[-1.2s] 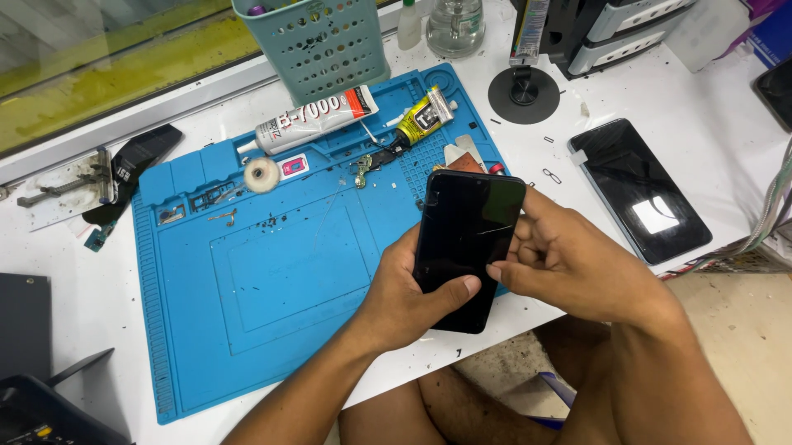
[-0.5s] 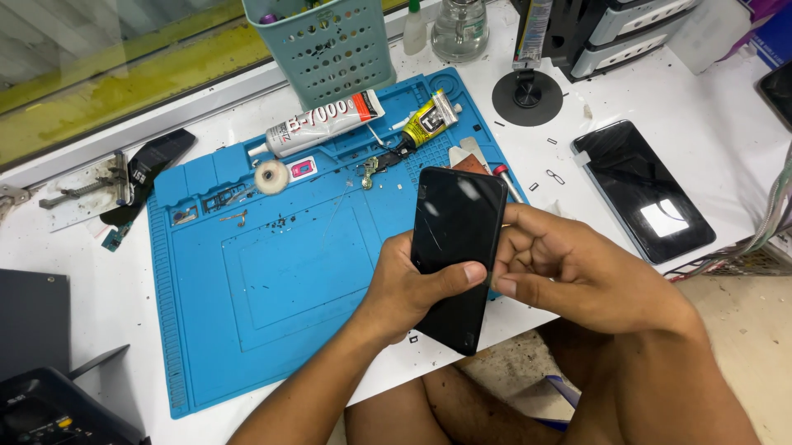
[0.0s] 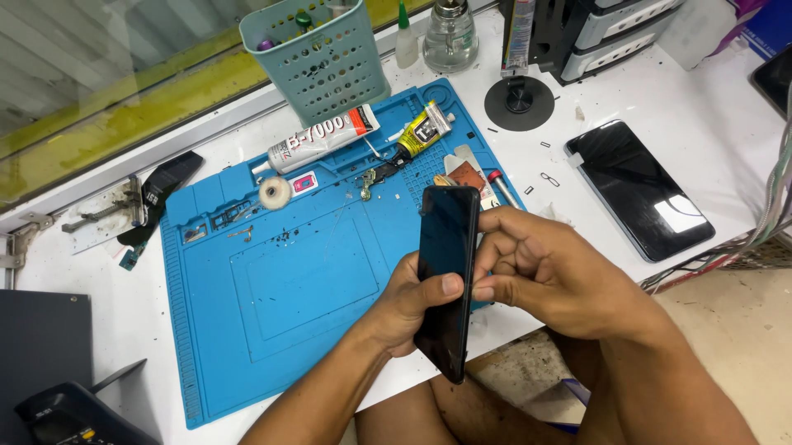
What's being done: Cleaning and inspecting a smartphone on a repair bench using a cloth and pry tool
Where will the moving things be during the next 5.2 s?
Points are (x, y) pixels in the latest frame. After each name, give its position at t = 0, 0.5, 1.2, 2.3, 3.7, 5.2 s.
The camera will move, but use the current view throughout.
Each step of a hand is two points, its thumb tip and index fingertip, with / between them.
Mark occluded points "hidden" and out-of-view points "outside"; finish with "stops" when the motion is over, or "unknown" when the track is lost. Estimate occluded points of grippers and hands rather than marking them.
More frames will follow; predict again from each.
black smartphone with cracked screen: (447, 282) (426, 289) (420, 265) (419, 294) (421, 296) (426, 294)
left hand: (462, 281)/(467, 277) (420, 290)/(445, 296) (397, 221)/(420, 204) (419, 249)/(409, 248) (421, 250)/(410, 249) (432, 249)/(438, 226)
right hand: (476, 295)/(469, 247) (445, 324)/(443, 247) (450, 312)/(448, 283) outside outside unknown

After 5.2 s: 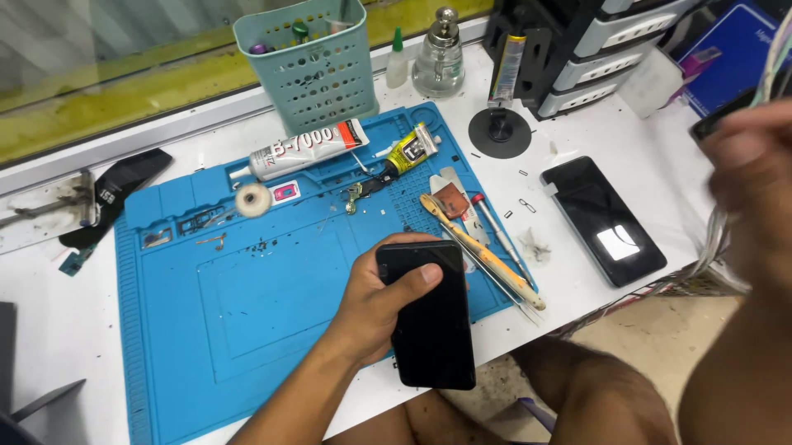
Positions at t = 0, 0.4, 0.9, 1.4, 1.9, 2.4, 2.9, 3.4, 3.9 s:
black smartphone with cracked screen: (428, 315) (437, 328) (439, 329) (439, 340) (437, 360) (432, 383) (396, 275) (401, 261) (386, 277)
left hand: (438, 269)/(440, 245) (453, 284)/(456, 267) (462, 289)/(460, 277) (477, 303)/(461, 293) (463, 297)/(443, 299) (459, 301)/(485, 295) (353, 221)/(352, 232) (392, 221)/(390, 221) (399, 242)/(354, 216)

